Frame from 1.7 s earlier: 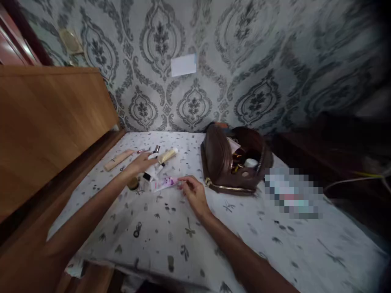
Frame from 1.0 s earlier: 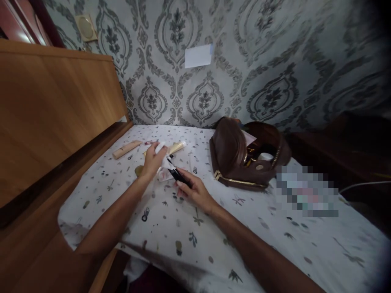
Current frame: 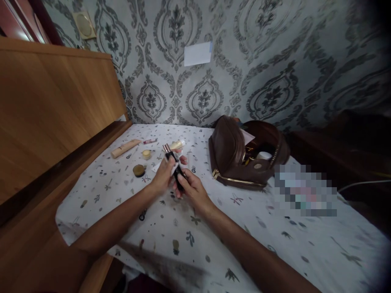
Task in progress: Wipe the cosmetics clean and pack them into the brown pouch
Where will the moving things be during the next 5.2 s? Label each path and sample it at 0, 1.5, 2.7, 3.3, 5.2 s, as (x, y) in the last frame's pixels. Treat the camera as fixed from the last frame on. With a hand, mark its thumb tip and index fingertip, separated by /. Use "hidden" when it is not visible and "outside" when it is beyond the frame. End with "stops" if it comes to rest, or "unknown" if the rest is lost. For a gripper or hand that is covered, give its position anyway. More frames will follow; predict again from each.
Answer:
black tube with silver cap: (175, 165) (178, 162) (174, 164) (185, 173) (182, 174)
white wipe: hidden (172, 162) (168, 164) (182, 172) (162, 162)
right hand: (177, 174)/(175, 178) (179, 174)/(184, 159) (180, 177)/(180, 175) (189, 164)/(189, 168) (182, 167)/(186, 174)

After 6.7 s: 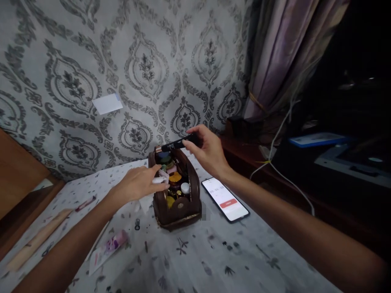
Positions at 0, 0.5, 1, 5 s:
black tube with silver cap: (177, 144) (161, 148) hidden hidden
white wipe: (160, 178) (160, 182) (152, 185) (87, 278)
left hand: (167, 184)/(160, 167) (167, 184)/(161, 172) (160, 183)/(149, 162) (99, 241)/(106, 238)
right hand: (183, 142)/(186, 136) (160, 150)/(154, 149) (159, 161)/(157, 161) (158, 159)/(160, 164)

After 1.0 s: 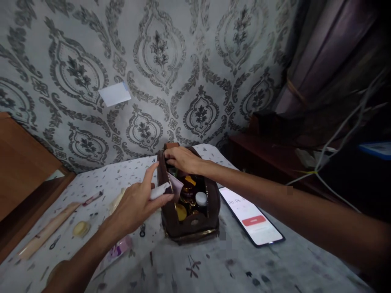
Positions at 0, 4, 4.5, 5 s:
white wipe: (159, 192) (85, 287) (58, 250) (82, 244)
left hand: (169, 192)/(156, 164) (99, 249)/(109, 242) (64, 229)/(78, 222) unknown
right hand: (168, 161)/(166, 162) (168, 159)/(170, 165) (120, 257)/(142, 272) (117, 250)/(123, 253)

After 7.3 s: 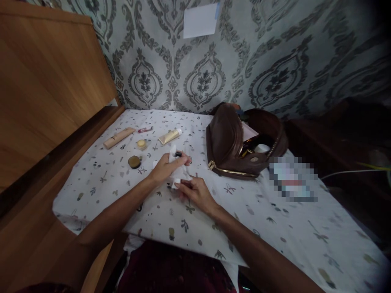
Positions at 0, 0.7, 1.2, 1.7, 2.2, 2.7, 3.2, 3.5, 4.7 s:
white tube with black cap: (177, 168) (189, 169) (186, 173) (183, 173) (191, 167) (192, 166) (187, 176) (194, 172) (196, 137)
white wipe: (177, 175) (185, 176) (178, 173) (183, 170) (188, 167) (181, 179) (182, 183) (177, 185) (203, 161)
left hand: (190, 158)/(189, 162) (196, 171)/(189, 173) (188, 155)/(187, 172) unknown
right hand: (173, 184)/(179, 191) (196, 164)/(194, 164) (201, 162)/(194, 162) (194, 166)/(191, 166) (197, 164)/(198, 168) (207, 158)/(207, 157) (195, 166)/(199, 169) (208, 158)/(211, 165) (212, 167)/(212, 160)

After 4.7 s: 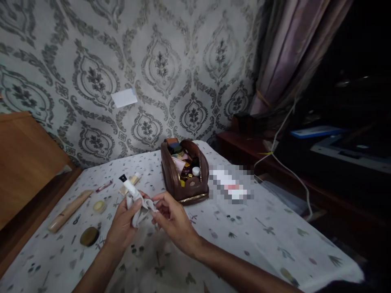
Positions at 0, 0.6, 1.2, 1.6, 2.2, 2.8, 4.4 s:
white tube with black cap: (131, 189) (170, 179) (198, 139) (184, 135) (171, 143) hidden hidden
white wipe: (142, 209) (160, 191) (170, 205) (160, 215) (162, 219) stops
left hand: (144, 197)/(143, 196) (166, 185)/(165, 191) (175, 204)/(174, 190) (165, 212)/(168, 209) (166, 218)/(169, 216) (167, 218)/(170, 219) (168, 217)/(169, 223)
right hand: (149, 213)/(151, 205) (170, 193)/(167, 194) (192, 149)/(195, 155) (190, 140)/(191, 141) (172, 146)/(172, 147) (173, 152)/(169, 153) (170, 151)/(170, 155)

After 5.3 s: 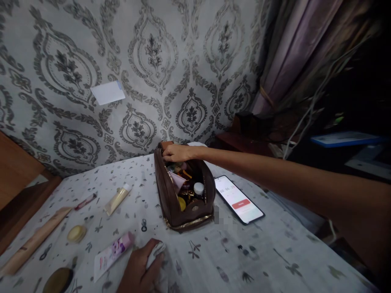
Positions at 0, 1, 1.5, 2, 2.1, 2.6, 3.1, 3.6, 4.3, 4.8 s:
cream-gold tube with white cap: (117, 200) (117, 200) (117, 200) (117, 200) (117, 200) (117, 200) (117, 200) (120, 196) (125, 226) (118, 261)
white wipe: (156, 254) (155, 254) (154, 255) (152, 252) (148, 257) outside (84, 223) (118, 201) (119, 215) (96, 238)
left hand: (161, 258)/(162, 248) (161, 255)/(161, 250) (163, 251)/(164, 258) (158, 254)/(158, 261) (155, 258)/(154, 264) (94, 289)/(101, 288) (86, 216)/(89, 213) (121, 206)/(116, 197) (127, 222)/(111, 201) (100, 224)/(96, 229)
right hand: (166, 159)/(169, 164) (173, 159)/(168, 160) (179, 164)/(169, 159) (164, 161)/(164, 159) (160, 175)/(158, 170) (127, 262)/(129, 256) (129, 260)/(126, 254) (134, 253)/(126, 251) (116, 278)/(127, 227) outside/(117, 248)

